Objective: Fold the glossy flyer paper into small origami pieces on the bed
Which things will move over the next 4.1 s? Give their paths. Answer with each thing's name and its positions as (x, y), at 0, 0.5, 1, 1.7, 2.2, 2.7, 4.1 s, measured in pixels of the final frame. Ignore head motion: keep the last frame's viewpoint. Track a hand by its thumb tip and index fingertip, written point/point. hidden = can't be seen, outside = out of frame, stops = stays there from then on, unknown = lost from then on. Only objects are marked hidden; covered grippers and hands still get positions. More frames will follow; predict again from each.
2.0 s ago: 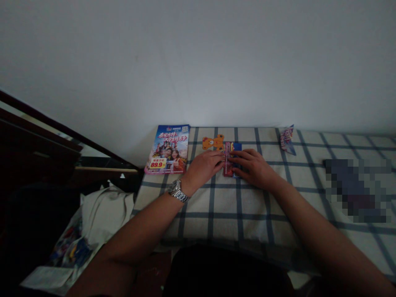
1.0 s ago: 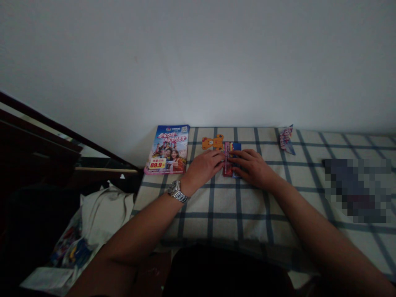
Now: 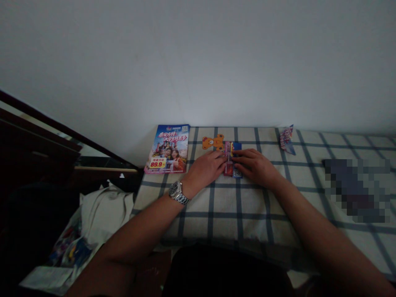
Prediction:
right hand: (236, 165)/(231, 161) (235, 166)/(230, 161) (236, 166)/(230, 161) (236, 167)/(230, 161) (236, 167)/(230, 161) (236, 160)/(234, 161) (236, 157)/(236, 159)

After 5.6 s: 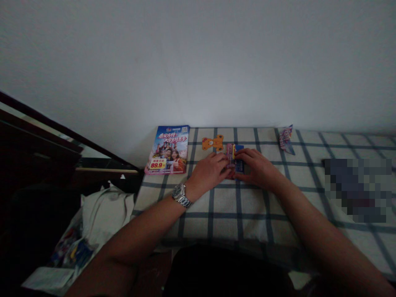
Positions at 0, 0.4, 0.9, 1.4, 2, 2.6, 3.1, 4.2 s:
right hand: (233, 174)/(233, 161) (234, 177)/(233, 161) (235, 161)/(235, 159) (237, 159)/(235, 159) (237, 156)/(236, 158) (237, 151)/(236, 153) (237, 144)/(236, 147) (236, 149)/(236, 150)

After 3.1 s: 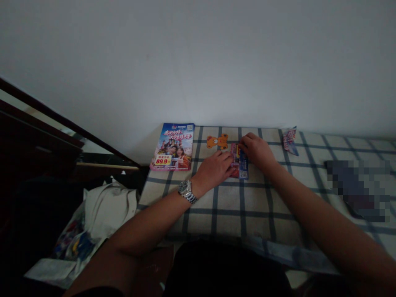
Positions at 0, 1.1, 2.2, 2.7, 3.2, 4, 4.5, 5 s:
right hand: (240, 144)/(239, 146) (239, 148)/(239, 149) (240, 146)/(239, 145) (240, 158)/(236, 150) (238, 159)/(236, 149) (238, 161)/(235, 149) (238, 162)/(235, 148) (237, 169)/(236, 148)

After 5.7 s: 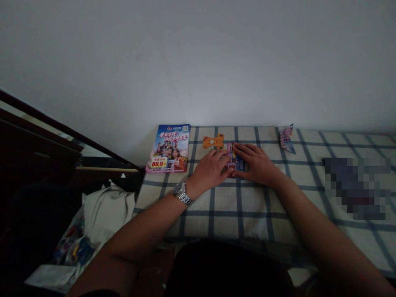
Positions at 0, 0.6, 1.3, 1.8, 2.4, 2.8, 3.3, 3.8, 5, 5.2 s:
folded glossy flyer paper: (232, 160) (231, 160) (230, 155) (230, 154) (230, 153) (231, 153) (230, 153) (231, 152) (229, 155) (230, 155)
left hand: (233, 169)/(231, 160) (232, 166)/(230, 160) (231, 168)/(232, 155) (229, 166)/(230, 154) (227, 161)/(230, 155) (228, 165)/(231, 155) (222, 159)/(226, 156) (221, 156)/(225, 151) (220, 155)/(225, 141) (226, 162)/(230, 154)
right hand: (233, 173)/(232, 147) (233, 169)/(233, 147) (237, 160)/(234, 149) (239, 161)/(235, 154) (237, 164)/(233, 155) (239, 160)/(233, 156) (241, 159)/(237, 157) (245, 155)/(241, 153) stops

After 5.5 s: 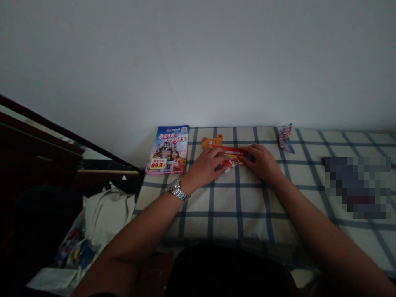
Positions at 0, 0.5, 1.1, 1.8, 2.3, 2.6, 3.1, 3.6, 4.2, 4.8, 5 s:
left hand: (228, 167)/(232, 160) (228, 167)/(232, 160) (226, 167)/(234, 160) (218, 160)/(224, 154) (221, 160)/(225, 155) (225, 164)/(228, 156) (228, 166)/(228, 153) (225, 164)/(225, 154) (226, 163)/(226, 156) (228, 168)/(230, 162) (227, 169)/(230, 163)
right hand: (241, 157)/(238, 150) (241, 158)/(237, 155) (240, 159)/(237, 157) (235, 169)/(231, 167) (237, 165)/(232, 161) (237, 165)/(231, 159) (236, 167)/(231, 160) (236, 166)/(230, 163) (235, 168)/(230, 162) (236, 165)/(231, 164) (236, 165)/(231, 164)

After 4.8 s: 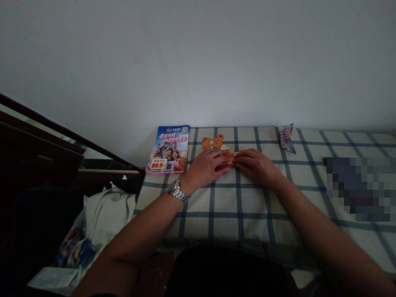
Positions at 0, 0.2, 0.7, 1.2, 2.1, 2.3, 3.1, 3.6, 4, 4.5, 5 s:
right hand: (237, 165)/(231, 165) (237, 165)/(232, 164) (238, 164)/(236, 164) (236, 162)/(234, 160) (240, 158)/(237, 156) (240, 158)/(236, 155) (236, 165)/(232, 163) (237, 166)/(231, 164) (238, 168)/(230, 164) stops

